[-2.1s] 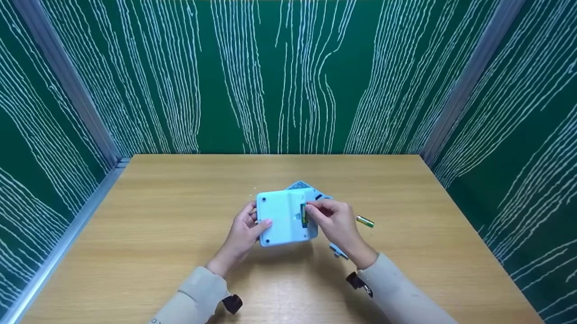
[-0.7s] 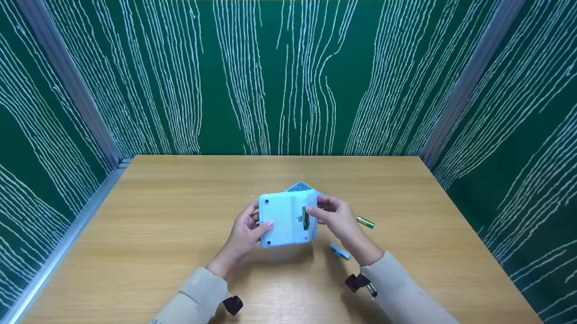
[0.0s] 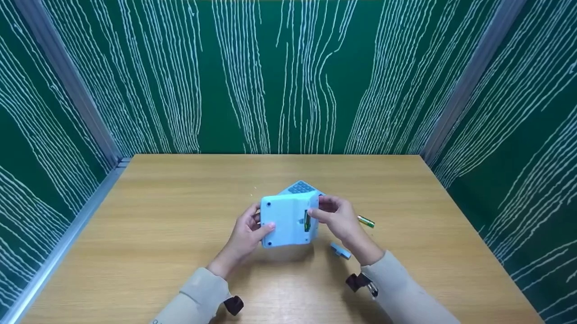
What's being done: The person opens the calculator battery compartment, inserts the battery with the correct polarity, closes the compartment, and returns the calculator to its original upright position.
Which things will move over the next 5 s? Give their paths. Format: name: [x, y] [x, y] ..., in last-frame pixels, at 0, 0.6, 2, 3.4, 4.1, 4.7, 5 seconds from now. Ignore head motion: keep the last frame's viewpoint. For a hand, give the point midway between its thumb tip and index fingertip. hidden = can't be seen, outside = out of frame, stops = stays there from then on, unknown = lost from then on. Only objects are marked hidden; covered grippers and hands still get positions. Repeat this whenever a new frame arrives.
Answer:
right hand: [324, 202] [323, 202] [332, 208] [335, 226] [342, 235] [344, 243] [345, 247]

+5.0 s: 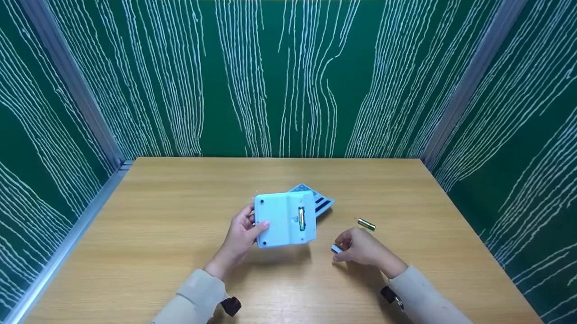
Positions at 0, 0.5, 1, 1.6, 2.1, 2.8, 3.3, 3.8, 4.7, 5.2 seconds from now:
light blue battery cover: [338, 250] [337, 250] [337, 249] [335, 238] [333, 227] [329, 216] [320, 214] [312, 215] stops
right hand: [345, 251] [345, 253] [345, 252] [342, 240] [340, 227] [336, 215] [327, 214] [321, 214] stops

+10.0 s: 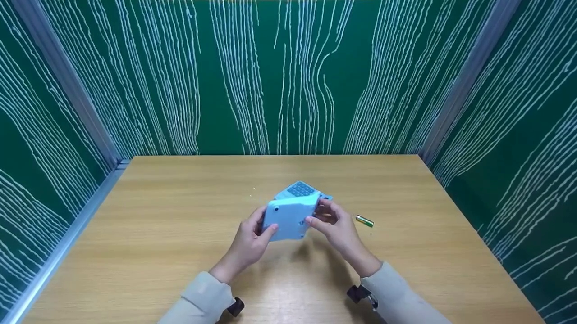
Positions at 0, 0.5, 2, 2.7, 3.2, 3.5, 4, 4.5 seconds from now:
left hand: [289, 213] [287, 211] [305, 232] [307, 237] [302, 228] [291, 213] [284, 211] [286, 215]

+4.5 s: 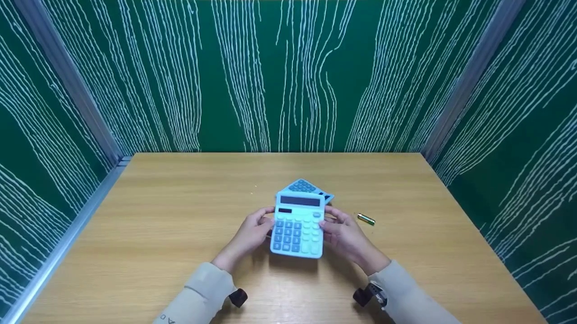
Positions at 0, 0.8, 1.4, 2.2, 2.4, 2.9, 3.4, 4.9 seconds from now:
light blue calculator: [298, 223] [294, 233] [294, 242] [295, 251] stops
left hand: [287, 213] [284, 223] [285, 234] [285, 244] [285, 244] [286, 246] [283, 237] [290, 197]
right hand: [329, 213] [328, 220] [327, 231] [328, 240] [329, 241] [328, 243] [330, 237] [336, 205]

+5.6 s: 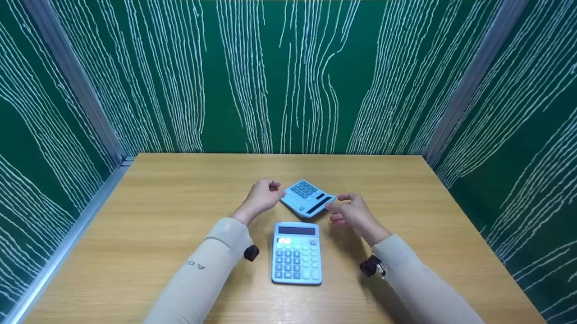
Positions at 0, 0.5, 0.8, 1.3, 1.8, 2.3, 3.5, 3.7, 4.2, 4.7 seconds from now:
left hand: [294, 186] [292, 186] [287, 187] [289, 190] [291, 191] [291, 183] [291, 188] [291, 191] [290, 194] [287, 197]

